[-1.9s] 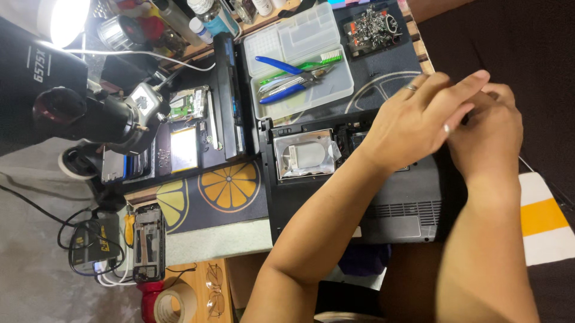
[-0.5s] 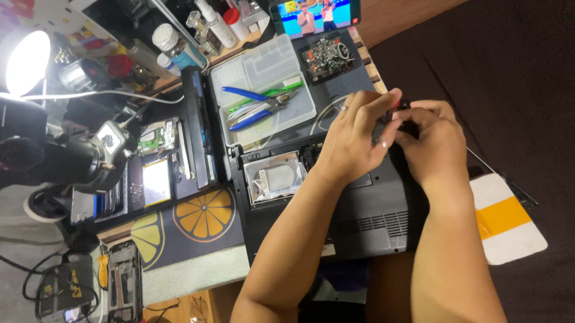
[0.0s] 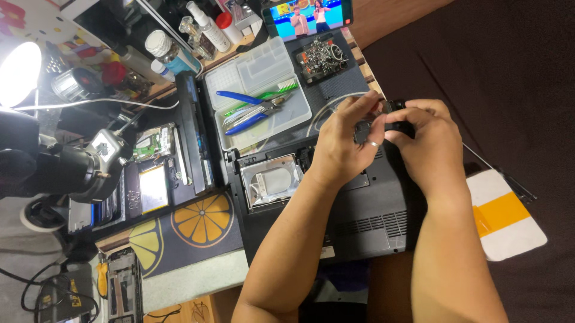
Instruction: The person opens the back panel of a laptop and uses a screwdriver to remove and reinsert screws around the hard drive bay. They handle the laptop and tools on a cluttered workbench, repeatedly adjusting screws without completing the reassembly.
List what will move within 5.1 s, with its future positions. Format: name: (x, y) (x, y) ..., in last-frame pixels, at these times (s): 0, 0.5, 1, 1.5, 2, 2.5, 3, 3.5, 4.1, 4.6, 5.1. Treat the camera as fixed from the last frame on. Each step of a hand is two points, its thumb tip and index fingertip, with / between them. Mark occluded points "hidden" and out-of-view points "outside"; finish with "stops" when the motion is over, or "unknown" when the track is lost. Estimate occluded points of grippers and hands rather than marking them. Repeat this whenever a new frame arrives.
red-capped precision screwdriver: (377, 108) (388, 110) (394, 109) (391, 111) (387, 114) (380, 112) (373, 110) (121, 139) (169, 123) (166, 132) (226, 111)
left hand: (383, 118)/(371, 90) (390, 121)/(383, 91) (394, 122)/(394, 93) (394, 124)/(407, 91) (396, 120)/(378, 98) (396, 126)/(399, 95) (387, 122)/(370, 88) (134, 150)/(110, 126) (162, 139)/(163, 140) (174, 148)/(173, 147) (219, 123)/(219, 120)
right hand: (388, 135)/(392, 117) (389, 133)/(396, 118) (388, 134)/(397, 118) (391, 135)/(395, 121) (391, 133)/(397, 117) (392, 130)/(398, 117) (388, 135)/(397, 122) (340, 153)/(347, 142) (297, 190)/(303, 161) stops

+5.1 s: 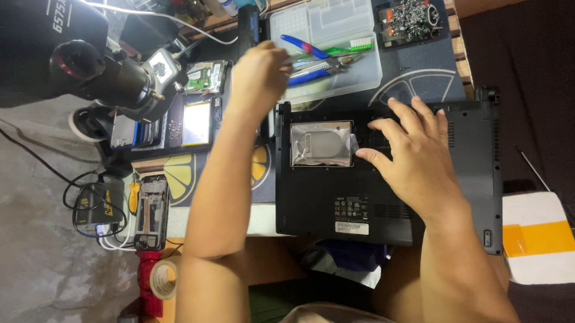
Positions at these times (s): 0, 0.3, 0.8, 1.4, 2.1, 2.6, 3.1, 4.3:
red-capped precision screwdriver: (295, 56) (321, 66) (299, 30) (310, 32) (310, 61) (291, 43) (289, 40) (309, 65)
blue-handled cutting pliers: (320, 61) (325, 61) (312, 38) (304, 27) (312, 32) stops
slim metal tweezers: hidden hidden hidden hidden (325, 74) (315, 35) (308, 20) (326, 10)
left hand: (284, 68)/(285, 65) (313, 83)/(308, 70) (304, 52)/(297, 43) (302, 45)/(299, 42) (297, 75)/(299, 70) (307, 58)/(302, 51) (305, 51)/(300, 45) (315, 66)/(313, 55)
right hand: (358, 153)/(373, 126) (358, 153)/(373, 126) (359, 153)/(374, 127) (360, 153)/(374, 127) (362, 149)/(377, 127) (337, 104)/(349, 82) (311, 46)/(306, 43) (326, 53)/(322, 50)

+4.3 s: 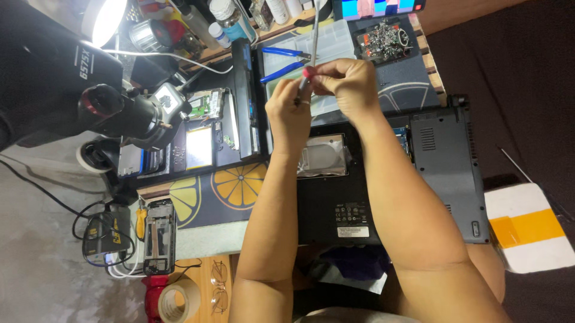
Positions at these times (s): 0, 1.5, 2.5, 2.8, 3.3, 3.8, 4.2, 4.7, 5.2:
red-capped precision screwdriver: (304, 86) (372, 79) (446, 71) (456, 85) (462, 90) (464, 94) (473, 102) (469, 102) (459, 94)
left hand: (309, 86)/(307, 77) (371, 69)/(385, 67) (449, 80)/(443, 55) (460, 95)/(456, 71) (468, 105)/(463, 79) (468, 106)/(467, 82) (472, 115)/(469, 93) (470, 114)/(468, 94) (462, 101)/(458, 79)
right hand: (317, 75)/(313, 72) (413, 99)/(416, 92) (448, 103)/(462, 88) (452, 110)/(461, 96) (449, 113)/(461, 98) (467, 104)/(464, 94) (475, 102)/(471, 95) (485, 103)/(473, 95) (476, 110)/(469, 95)

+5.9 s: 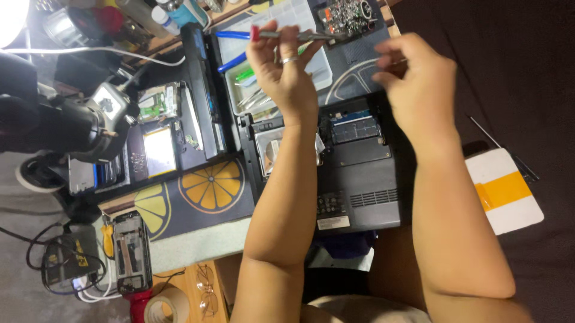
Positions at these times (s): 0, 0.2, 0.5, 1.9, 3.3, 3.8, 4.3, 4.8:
red-capped precision screwdriver: (289, 36) (278, 38) (279, 42) (437, 51) hidden hidden hidden hidden
left hand: (288, 34)/(273, 23) (272, 41)/(264, 33) (272, 41)/(266, 35) (445, 62)/(436, 16) (458, 87)/(506, 40) (451, 76)/(502, 37) (453, 79)/(496, 39) (451, 80)/(488, 42)
right hand: (377, 71)/(378, 49) (359, 60)/(354, 42) (360, 58)/(350, 49) (460, 83)/(465, 71) (449, 94)/(449, 87) (451, 96)/(448, 92) (447, 94)/(444, 91) (445, 94)/(445, 88)

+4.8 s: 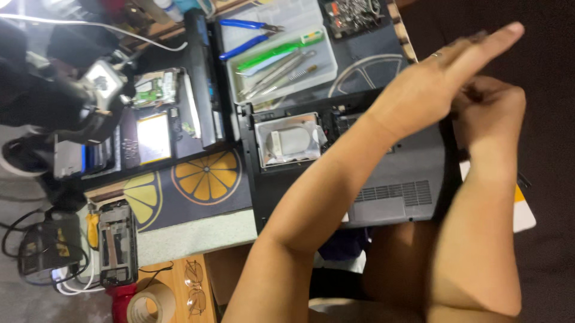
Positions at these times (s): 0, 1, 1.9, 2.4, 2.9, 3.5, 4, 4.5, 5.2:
red-capped precision screwdriver: hidden hidden (454, 82) hidden hidden (453, 42) (271, 23) (280, 20) (287, 14)
left hand: (459, 74)/(502, 32) (467, 77)/(513, 25) (475, 67)/(500, 14) (474, 60)/(495, 17) (473, 58)/(495, 13) (462, 36)/outside (273, 17)/(244, 24) (279, 16)/(249, 24) (289, 5)/(256, 12)
right hand: (451, 88)/(452, 82) (452, 90)/(448, 86) (445, 88)/(446, 83) (448, 86)/(449, 80) (454, 84)/(454, 78) (453, 75)/(458, 70) (361, 57)/(359, 52) outside outside

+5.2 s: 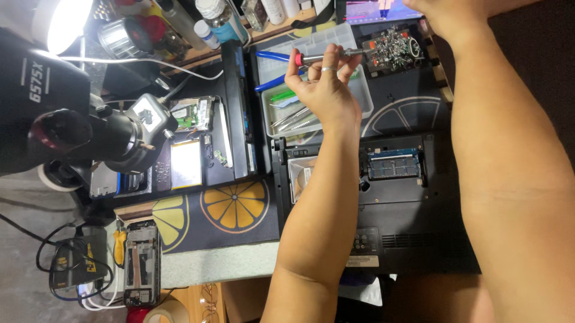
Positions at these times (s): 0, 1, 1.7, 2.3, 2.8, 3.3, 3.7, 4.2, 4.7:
red-capped precision screwdriver: (329, 56) (332, 57) (336, 57) (337, 57) (337, 58) (338, 58) (339, 59) (332, 59) (454, 92)
left hand: (333, 49)/(297, 50) (337, 50)/(301, 50) (341, 49)/(303, 49) (342, 51)/(304, 50) (342, 51)/(304, 51) (342, 52)/(304, 51) (343, 52)/(305, 51) (338, 53)/(300, 50) (460, 87)/(448, 47)
right hand: (409, 5)/(429, 5) (413, 1)/outside (412, 1)/outside (412, 3)/outside (410, 6)/outside (412, 5)/outside (412, 6)/outside outside (475, 169)/(483, 155)

